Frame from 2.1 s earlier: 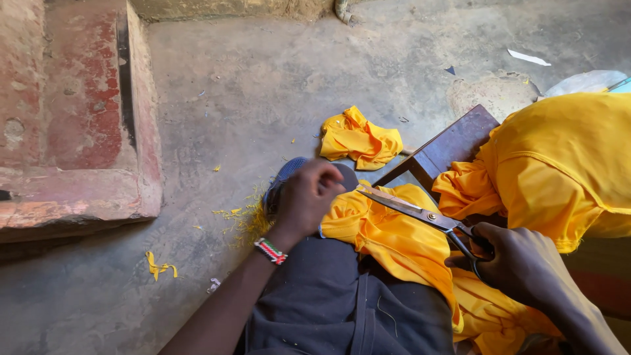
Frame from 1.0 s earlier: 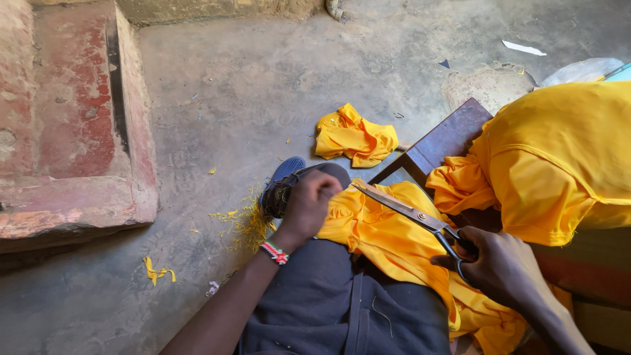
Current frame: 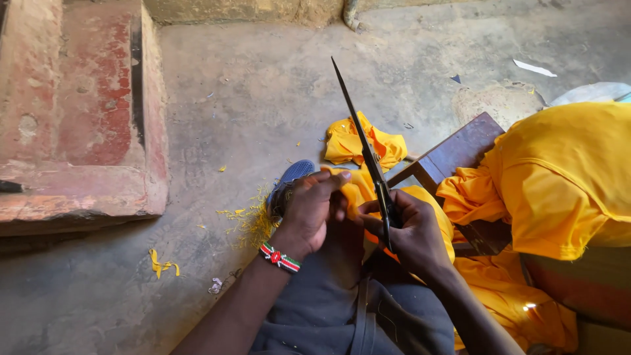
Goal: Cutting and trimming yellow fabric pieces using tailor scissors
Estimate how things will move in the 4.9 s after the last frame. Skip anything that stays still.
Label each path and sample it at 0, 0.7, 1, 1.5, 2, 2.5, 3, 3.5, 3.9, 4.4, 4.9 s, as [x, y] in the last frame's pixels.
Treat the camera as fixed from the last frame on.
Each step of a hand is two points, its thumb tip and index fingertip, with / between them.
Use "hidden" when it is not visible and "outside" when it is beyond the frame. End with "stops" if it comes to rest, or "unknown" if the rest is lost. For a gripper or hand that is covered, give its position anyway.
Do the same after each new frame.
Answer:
tailor scissors with black handles: [375, 173] [409, 203] [432, 231] [423, 224] [421, 223] [422, 227] [424, 232] [420, 231] [424, 233] stops
yellow shirt with blue stripes: [399, 212] [386, 219] [402, 217] [405, 214] [408, 210] [413, 213] [410, 216] [413, 212] [417, 215] stops
left hand: [353, 174]/[349, 182] [361, 212]/[357, 176] [386, 198]/[378, 163] [394, 203]/[384, 166] [400, 199]/[395, 157] [407, 203]/[392, 171] [389, 193]/[390, 174] [404, 208]/[394, 164] [394, 209]/[384, 189] [403, 204]/[404, 188] [412, 219]/[396, 183]
right hand: [356, 222]/[371, 215] [408, 249]/[442, 252] [431, 279]/[471, 280] [414, 278]/[457, 268] [416, 276]/[462, 270] [408, 284]/[456, 272] [417, 281]/[457, 278] [409, 283]/[456, 276] [411, 295]/[456, 281] [420, 288]/[468, 286] [414, 295]/[462, 286]

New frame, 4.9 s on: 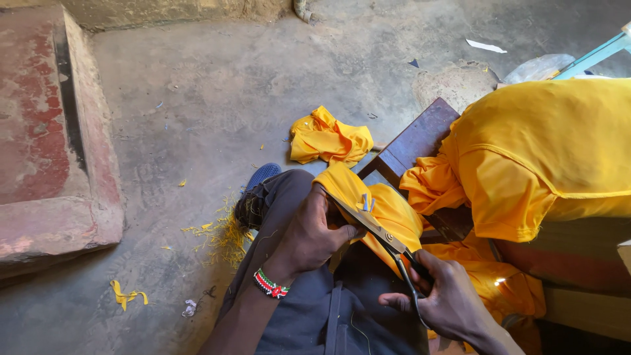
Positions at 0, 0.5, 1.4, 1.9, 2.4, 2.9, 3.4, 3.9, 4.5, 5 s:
tailor scissors with black handles: [387, 238] [393, 239] [384, 240] [376, 237] [369, 281] [332, 336] [326, 334] stops
yellow shirt with blue stripes: [379, 215] [381, 216] [377, 218] [373, 219] [355, 227] [369, 235] [346, 247] [345, 246] [348, 243] [371, 244]
left hand: [365, 226]/[347, 189] [358, 214]/[357, 195] [363, 234]/[348, 201] [359, 238]/[344, 207] [266, 220]/[268, 195] [313, 247]/[330, 218] [300, 299]/[286, 291] [339, 261]/[344, 252] [341, 192]/[340, 183] [336, 257]/[355, 252]
right hand: [379, 301]/[424, 284] [387, 295]/[428, 285] [379, 303]/[418, 291] [371, 303]/[414, 288] [380, 337]/[418, 318] outside/[392, 342] [360, 223]/[359, 213] [365, 198]/[356, 192] [371, 191]/[358, 178] [426, 235]/[422, 230]

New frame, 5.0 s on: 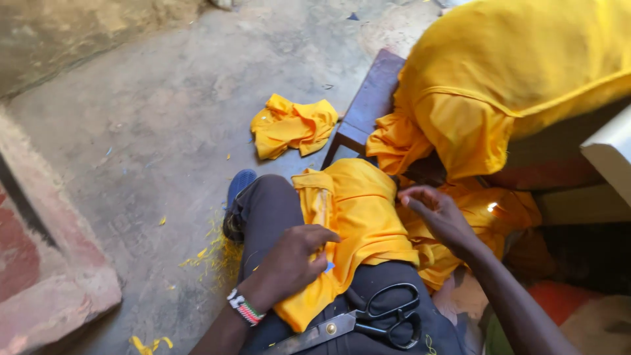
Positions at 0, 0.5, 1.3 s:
yellow shirt with blue stripes: [350, 227] [337, 213] [327, 217]
left hand: [320, 251]/[338, 239] [338, 230]/[343, 209] [307, 203]/[306, 184]
right hand: [403, 196]/[399, 191] [412, 218]/[412, 210] [339, 229]/[319, 220]

